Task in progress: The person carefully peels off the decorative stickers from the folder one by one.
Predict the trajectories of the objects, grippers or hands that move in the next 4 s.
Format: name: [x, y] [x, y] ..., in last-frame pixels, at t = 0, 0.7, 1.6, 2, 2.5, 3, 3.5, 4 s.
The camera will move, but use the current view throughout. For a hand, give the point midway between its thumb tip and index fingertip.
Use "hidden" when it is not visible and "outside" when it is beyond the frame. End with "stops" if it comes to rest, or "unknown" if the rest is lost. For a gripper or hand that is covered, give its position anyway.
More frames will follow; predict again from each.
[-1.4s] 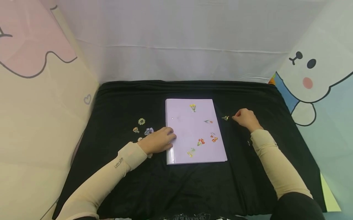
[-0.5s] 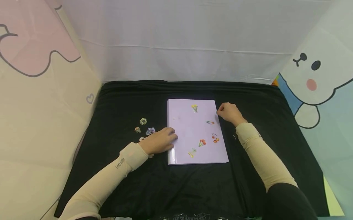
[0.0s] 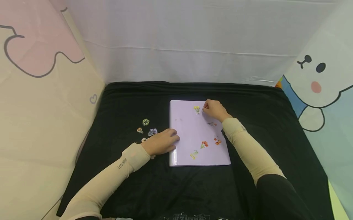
yellow flower bouquet sticker: [197, 109] [197, 110] [226, 109] stops
right hand: [204, 108] [198, 107] [234, 108] [245, 112] [236, 116] [220, 127] [194, 149] [192, 154]

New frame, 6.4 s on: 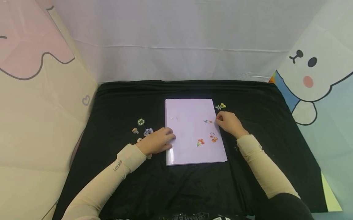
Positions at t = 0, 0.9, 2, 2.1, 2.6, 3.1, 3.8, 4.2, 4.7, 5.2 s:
slender pink tulip sticker: [208, 122] [208, 122] [207, 122] [207, 122] [231, 117] stops
right hand: [217, 120] [211, 122] [211, 122] [212, 122] [234, 118] [247, 120] [224, 128] [212, 134] [212, 134] [217, 129]

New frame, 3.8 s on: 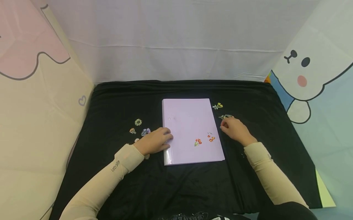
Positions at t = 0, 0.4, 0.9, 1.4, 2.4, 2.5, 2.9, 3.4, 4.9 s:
orange-red berry cluster sticker: [211, 137] [211, 137] [210, 138] [211, 134] [244, 130] stops
right hand: [221, 127] [209, 133] [209, 133] [214, 128] [249, 125] [247, 125] [226, 129] [202, 137] [199, 140]

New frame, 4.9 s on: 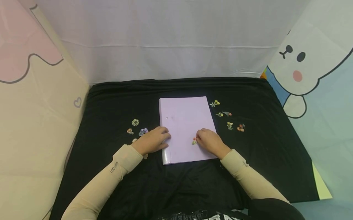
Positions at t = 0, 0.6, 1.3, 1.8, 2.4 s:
red tulip bouquet sticker: [195, 141] [195, 140] [222, 135] stops
right hand: [197, 138] [199, 137] [236, 134] [231, 133] [223, 135]

